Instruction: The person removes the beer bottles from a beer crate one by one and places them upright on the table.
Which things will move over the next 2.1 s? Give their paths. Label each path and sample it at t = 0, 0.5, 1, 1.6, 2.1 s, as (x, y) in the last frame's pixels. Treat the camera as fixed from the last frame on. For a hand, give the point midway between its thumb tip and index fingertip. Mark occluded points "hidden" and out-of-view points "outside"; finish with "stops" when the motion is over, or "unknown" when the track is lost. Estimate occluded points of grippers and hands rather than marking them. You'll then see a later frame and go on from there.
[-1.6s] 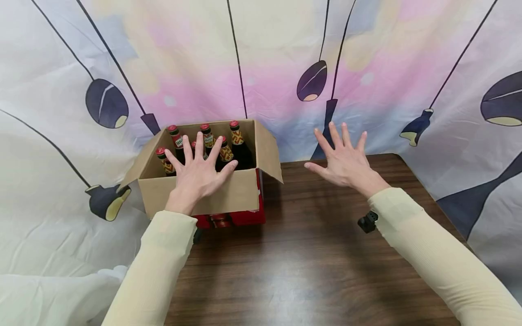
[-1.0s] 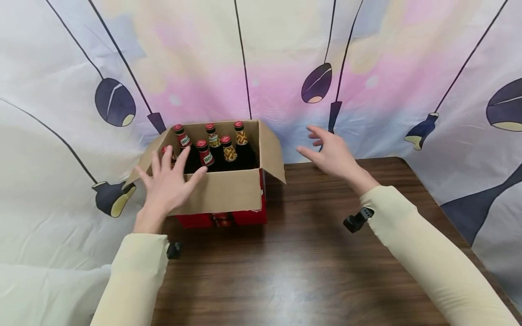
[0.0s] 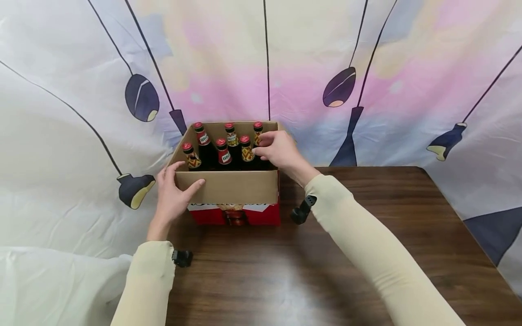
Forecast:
green beer bottle with gold neck label: (247, 156) (248, 157) (247, 157) (246, 154) (257, 132)
right hand: (249, 142) (237, 143) (237, 145) (234, 136) (241, 90)

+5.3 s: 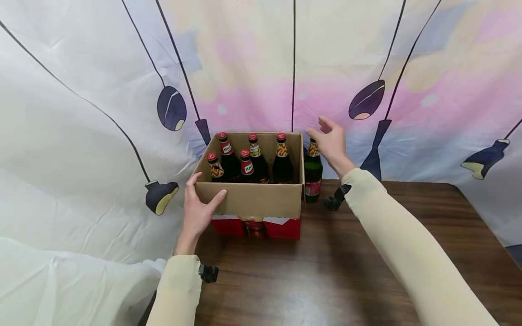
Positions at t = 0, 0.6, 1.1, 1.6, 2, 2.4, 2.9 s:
left hand: (204, 183) (204, 183) (201, 180) (194, 175) stops
right hand: (305, 124) (256, 141) (237, 154) (237, 158) (235, 160) (240, 153) (241, 144)

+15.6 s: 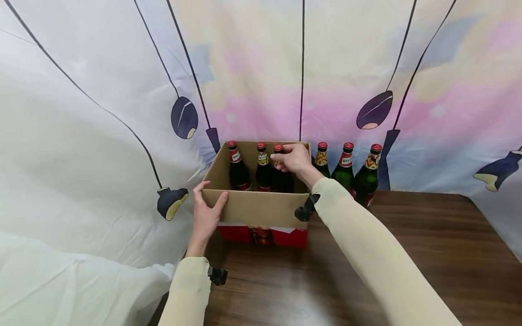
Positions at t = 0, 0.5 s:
green beer bottle with gold neck label: (282, 174) (288, 155)
right hand: (267, 153) (275, 118)

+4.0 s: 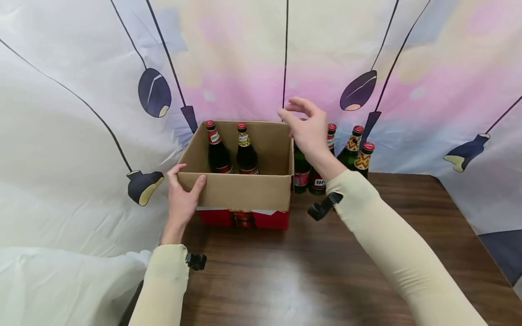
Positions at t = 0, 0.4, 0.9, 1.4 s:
right hand: (276, 104) (243, 116) (238, 130) (234, 133)

